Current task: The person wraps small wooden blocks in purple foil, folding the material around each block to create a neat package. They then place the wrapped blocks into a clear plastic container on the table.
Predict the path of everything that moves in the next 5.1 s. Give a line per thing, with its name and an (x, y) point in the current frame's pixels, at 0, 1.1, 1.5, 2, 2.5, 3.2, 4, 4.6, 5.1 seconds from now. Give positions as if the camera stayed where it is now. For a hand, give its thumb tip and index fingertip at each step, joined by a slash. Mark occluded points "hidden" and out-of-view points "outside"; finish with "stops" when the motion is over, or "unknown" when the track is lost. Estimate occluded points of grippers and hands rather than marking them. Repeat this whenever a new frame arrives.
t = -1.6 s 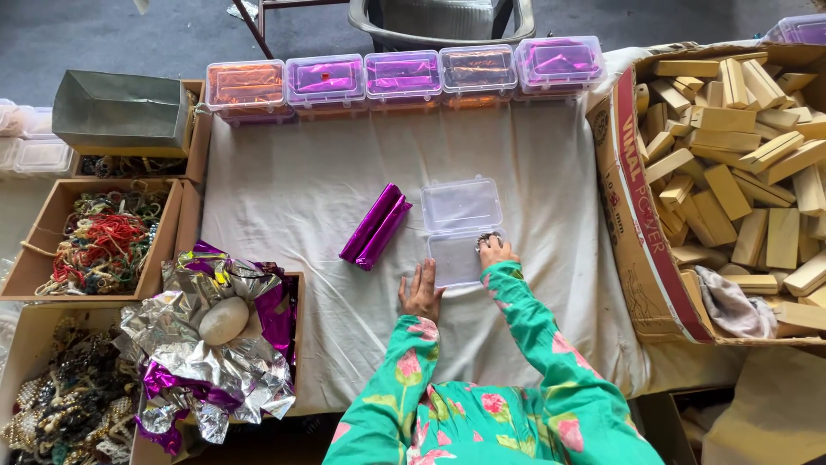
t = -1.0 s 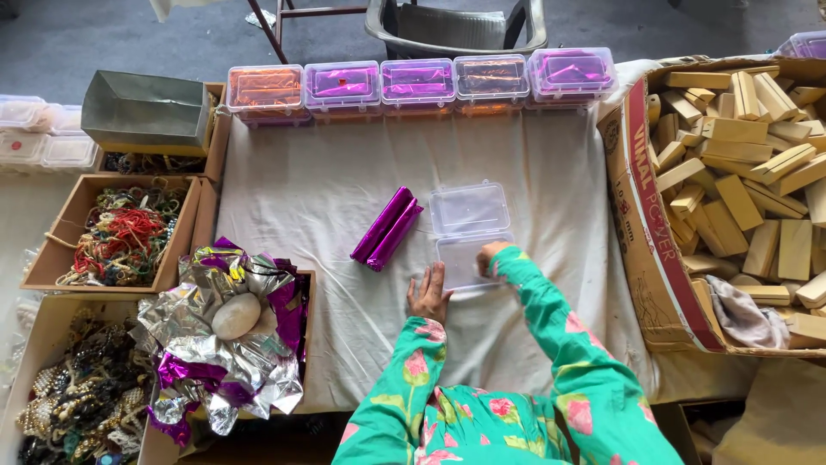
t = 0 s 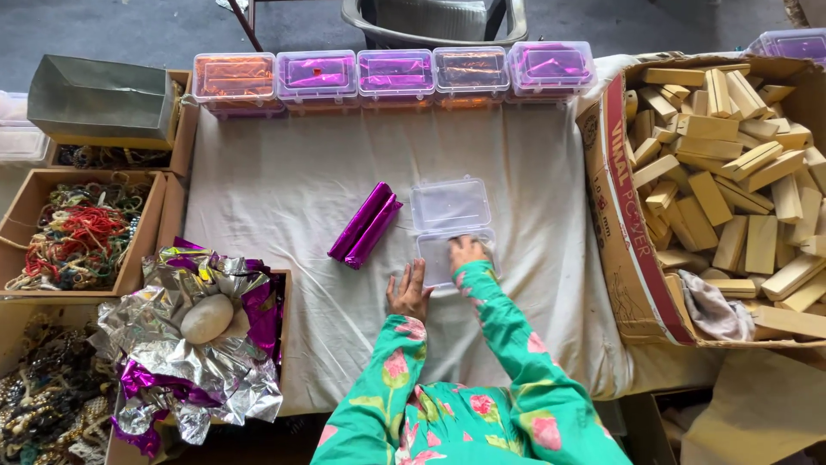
crumpled silver foil wad: (479, 244) (462, 243) (437, 243) (448, 244) (462, 241) (430, 250) (438, 251) (471, 241) (430, 266)
right hand: (453, 258)/(455, 242) (454, 253)/(458, 241) (432, 259)/(423, 253) (440, 270)/(431, 267) (452, 254)/(461, 240) (438, 259)/(428, 244) (436, 275)/(427, 269) (467, 250)/(472, 247) (441, 275)/(432, 273)

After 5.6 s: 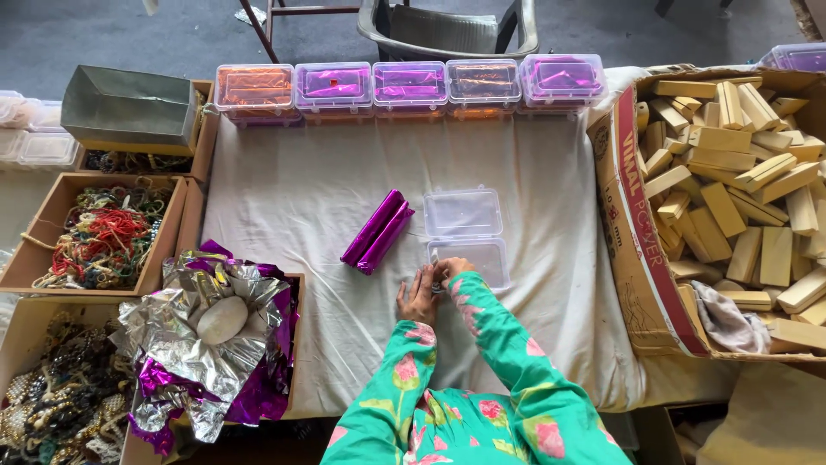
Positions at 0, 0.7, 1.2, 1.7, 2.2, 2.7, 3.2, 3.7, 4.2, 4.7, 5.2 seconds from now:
crumpled silver foil wad: (438, 275) (441, 276) (437, 255) (491, 252) (441, 266) (495, 244) (555, 249) stops
purple foil-wrapped block: (385, 238) (385, 238) (385, 238) (385, 238) (385, 238) (385, 238) (385, 238) (385, 238) (391, 228) (397, 231) (435, 250)
left hand: (440, 292)/(429, 265) (442, 291)/(432, 266) (440, 294)/(431, 267) (443, 292)/(433, 266) (441, 294)/(432, 267) (441, 292)/(430, 267) (442, 292)/(429, 266) (398, 251)/(391, 241) (394, 244)/(381, 231) (398, 243)/(389, 223) (424, 252)/(396, 242)
right hand: (445, 282)/(433, 276) (454, 283)/(441, 278) (442, 276)/(434, 269) (497, 254)/(493, 254) (442, 286)/(435, 281) (497, 247)/(491, 242) (469, 288)/(479, 256) (463, 295)/(467, 265) (463, 296)/(467, 266) (462, 296)/(467, 266) (473, 260)/(463, 251)

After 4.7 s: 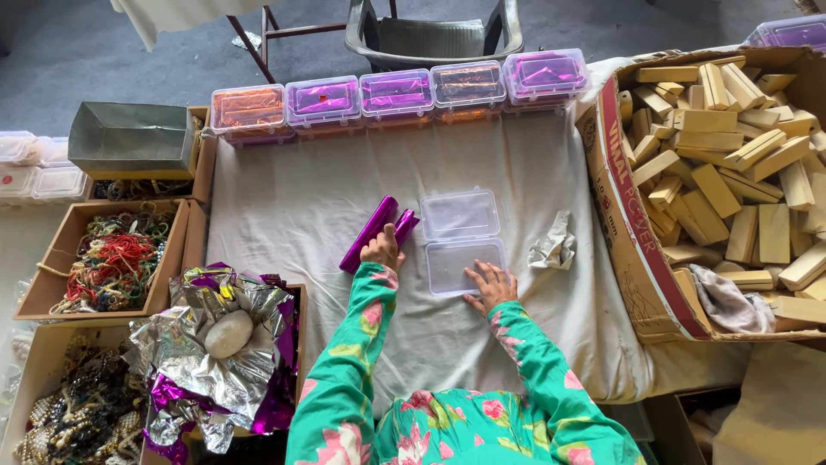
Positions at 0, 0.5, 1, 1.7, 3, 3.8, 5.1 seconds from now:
purple foil-wrapped block: (395, 236) (430, 252) (434, 260) (436, 270) (447, 279) (467, 275) (465, 275)
left hand: (398, 249)/(388, 229) (423, 256)/(396, 248) (431, 263)/(403, 255) (438, 279)/(406, 263) (436, 282)/(427, 264) (407, 270)/(398, 267) (466, 294)/(455, 278)
right hand: (464, 297)/(466, 268) (468, 261)/(460, 252) (446, 282)/(453, 262) (453, 291)/(457, 266) (463, 279)/(462, 272) (483, 273)/(484, 267) (479, 269)/(478, 261)

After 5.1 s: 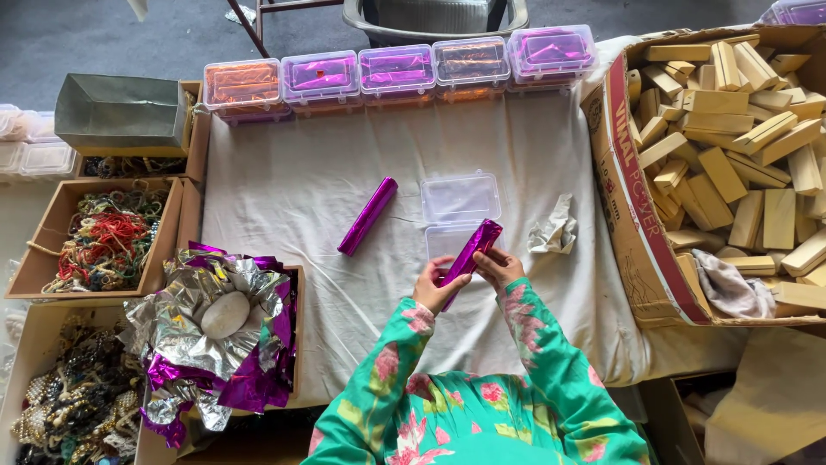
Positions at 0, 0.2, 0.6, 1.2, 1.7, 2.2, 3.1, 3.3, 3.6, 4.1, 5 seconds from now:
purple foil-wrapped block: (466, 261) (493, 246) (489, 252) (481, 264) (471, 258) (469, 258) (463, 268) (462, 268) (457, 270) (461, 269) (466, 265)
left hand: (466, 280)/(455, 264) (458, 286)/(450, 272) (440, 266)/(431, 252) (446, 262)/(436, 244) (444, 271)/(439, 253) (444, 275)/(430, 256) (454, 288)/(450, 256) (449, 283)/(447, 263) (456, 281)/(445, 248) (453, 275)/(444, 260) (448, 274)/(443, 261)
right hand: (479, 254)/(479, 246) (510, 239)/(511, 236) (483, 266)/(491, 239) (478, 279)/(474, 251) (464, 272)/(462, 243) (462, 276)/(461, 245) (465, 283)/(455, 253) (469, 284)/(458, 248) (466, 284)/(453, 248) (458, 276)/(449, 247) (487, 273)/(481, 253)

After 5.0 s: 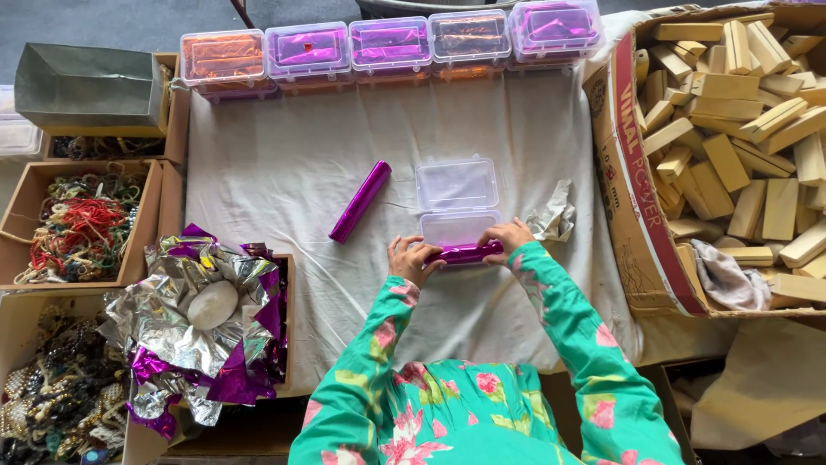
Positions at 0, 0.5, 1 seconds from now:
left hand: (446, 263)/(441, 250) (446, 256)/(440, 246) (426, 255)/(425, 247)
right hand: (485, 262)/(479, 241) (484, 258)/(483, 243) (500, 250)/(497, 242)

